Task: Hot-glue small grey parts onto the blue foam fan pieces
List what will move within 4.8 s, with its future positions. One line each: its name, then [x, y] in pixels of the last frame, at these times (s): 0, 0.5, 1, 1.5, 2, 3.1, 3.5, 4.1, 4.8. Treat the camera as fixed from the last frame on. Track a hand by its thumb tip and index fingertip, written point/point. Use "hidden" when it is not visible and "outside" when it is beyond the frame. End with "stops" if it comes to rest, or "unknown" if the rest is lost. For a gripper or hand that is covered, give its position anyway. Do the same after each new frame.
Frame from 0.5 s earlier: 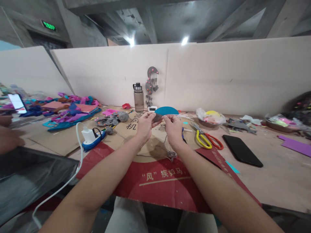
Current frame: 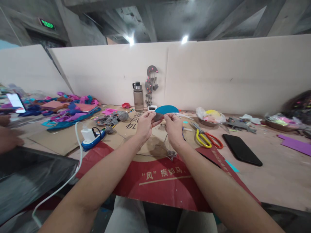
blue foam crescent with grey wrapped tip: [166, 110] [166, 110] [169, 111] [169, 111] [170, 111] [156, 112] [157, 110] [158, 110] [146, 107]
grey yarn strand: [165, 140] [165, 139] [167, 138] [168, 138] [168, 138] [168, 143] [169, 142] [170, 141] [147, 132]
left hand: [156, 113]/[156, 114] [155, 113]/[156, 114] [159, 115]/[160, 113] [158, 113]/[159, 114] [158, 113]/[157, 114] [161, 118]/[158, 119] [161, 117]/[157, 117] [162, 116]/[157, 117] [149, 111]/[148, 113]
right hand: [165, 114]/[164, 117] [164, 114]/[164, 118] [167, 115]/[168, 118] [167, 115]/[168, 118] [168, 115]/[167, 118] [164, 119]/[165, 120] [167, 117]/[168, 118] [167, 117]/[166, 119] [162, 122]/[164, 125]

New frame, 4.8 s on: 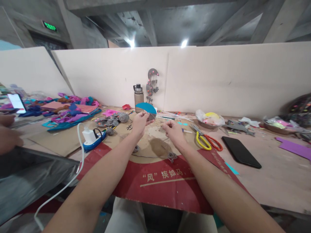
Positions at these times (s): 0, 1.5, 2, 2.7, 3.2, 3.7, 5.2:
blue foam crescent with grey wrapped tip: [147, 109] [141, 107] [142, 105] [146, 106] [147, 106] [147, 106] [145, 105]
dark blue hot glue gun: [182, 131] [176, 119] [172, 111] [165, 116] stops
right hand: [163, 124]/[165, 127] [175, 127]/[176, 125] [168, 120]/[168, 117] [164, 124]/[163, 118] [163, 125]/[163, 119] [164, 125]/[163, 119] [165, 125]/[165, 120]

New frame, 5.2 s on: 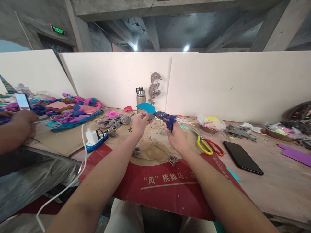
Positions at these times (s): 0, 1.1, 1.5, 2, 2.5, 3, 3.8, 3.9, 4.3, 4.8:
blue foam crescent with grey wrapped tip: [147, 108] [154, 112] [161, 116] [160, 114] stops
dark blue hot glue gun: [168, 119] [169, 132] [182, 135] stops
grey yarn strand: [150, 133] [150, 135] [163, 140] [169, 140] [169, 140] [169, 141] hidden hidden hidden hidden
left hand: [151, 114]/[149, 116] [153, 117]/[153, 117] [158, 121]/[159, 120] [162, 120]/[160, 122] [161, 120]/[158, 122] [161, 121]/[158, 122] [163, 119]/[162, 122] stops
right hand: [167, 128]/[167, 123] [170, 128]/[172, 130] [161, 123]/[165, 123] [169, 121]/[169, 124] stops

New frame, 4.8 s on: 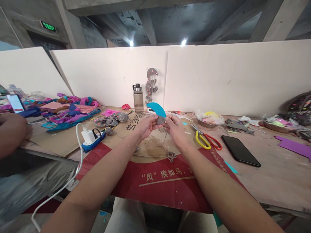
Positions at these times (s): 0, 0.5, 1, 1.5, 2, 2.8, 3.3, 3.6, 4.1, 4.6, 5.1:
blue foam crescent with grey wrapped tip: [157, 109] [161, 111] [162, 112] [169, 114] [169, 115] [145, 101] [144, 100] [147, 103] [149, 106] [155, 107] [157, 107]
dark blue hot glue gun: [180, 130] [180, 130] [180, 130] [180, 130] [180, 130] [180, 130] [172, 129] [171, 124] [168, 111] [165, 115] [164, 114]
grey yarn strand: hidden [167, 138] [167, 139] [165, 140] [165, 138] [146, 126] [145, 127] [145, 128] [145, 129] stops
left hand: [159, 116]/[160, 117] [161, 118]/[158, 120] [165, 123]/[162, 122] [163, 120]/[160, 120] [163, 118]/[161, 120] [139, 108]/[136, 110] [137, 107]/[136, 108] [140, 108]/[138, 109] [142, 110]/[141, 111] [148, 110]/[146, 112] [151, 111]/[148, 113]

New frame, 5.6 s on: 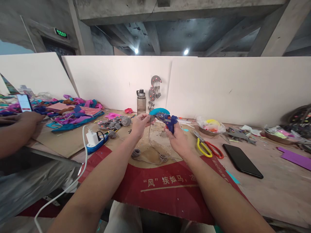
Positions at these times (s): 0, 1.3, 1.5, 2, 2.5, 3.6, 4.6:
blue foam crescent with grey wrapped tip: [158, 112] [164, 116] [167, 118] [169, 118] [171, 120] [173, 118] [160, 119]
dark blue hot glue gun: [169, 120] [169, 133] stops
grey yarn strand: [149, 136] [151, 140] [154, 141] [169, 145] stops
left hand: [152, 115]/[150, 117] [158, 120]/[157, 119] [160, 122]/[160, 120] [162, 121]/[160, 122] [163, 120]/[161, 122] [168, 127]/[165, 124] [166, 126]/[161, 130]
right hand: [167, 129]/[168, 121] [165, 125]/[168, 125] [160, 125]/[165, 123] [168, 123]/[167, 126] [170, 123]/[168, 127] [170, 123]/[169, 127] [168, 127]/[167, 128]

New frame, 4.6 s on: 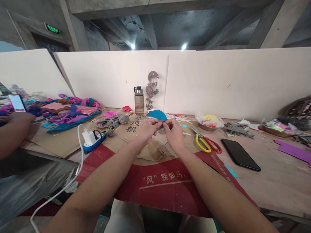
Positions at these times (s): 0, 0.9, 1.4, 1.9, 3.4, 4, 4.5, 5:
blue foam crescent with grey wrapped tip: [158, 115] [159, 115] [158, 114] [157, 114] [144, 110] stops
dark blue hot glue gun: [166, 130] [166, 130] [166, 130] [166, 130] [176, 120] [165, 118] stops
grey yarn strand: [166, 143] [168, 142] [168, 142] [168, 142] [150, 132] stops
left hand: [163, 122]/[159, 127] [164, 122]/[159, 125] [161, 121]/[157, 122] [160, 121]/[156, 121] [148, 116]/[146, 116] [146, 117]/[145, 117] stops
right hand: [166, 124]/[165, 125] [169, 122]/[169, 124] [169, 122]/[170, 124] [169, 122]/[168, 122] [175, 127]/[176, 127] [163, 125]/[163, 122] [161, 126]/[161, 119] [162, 126]/[162, 118]

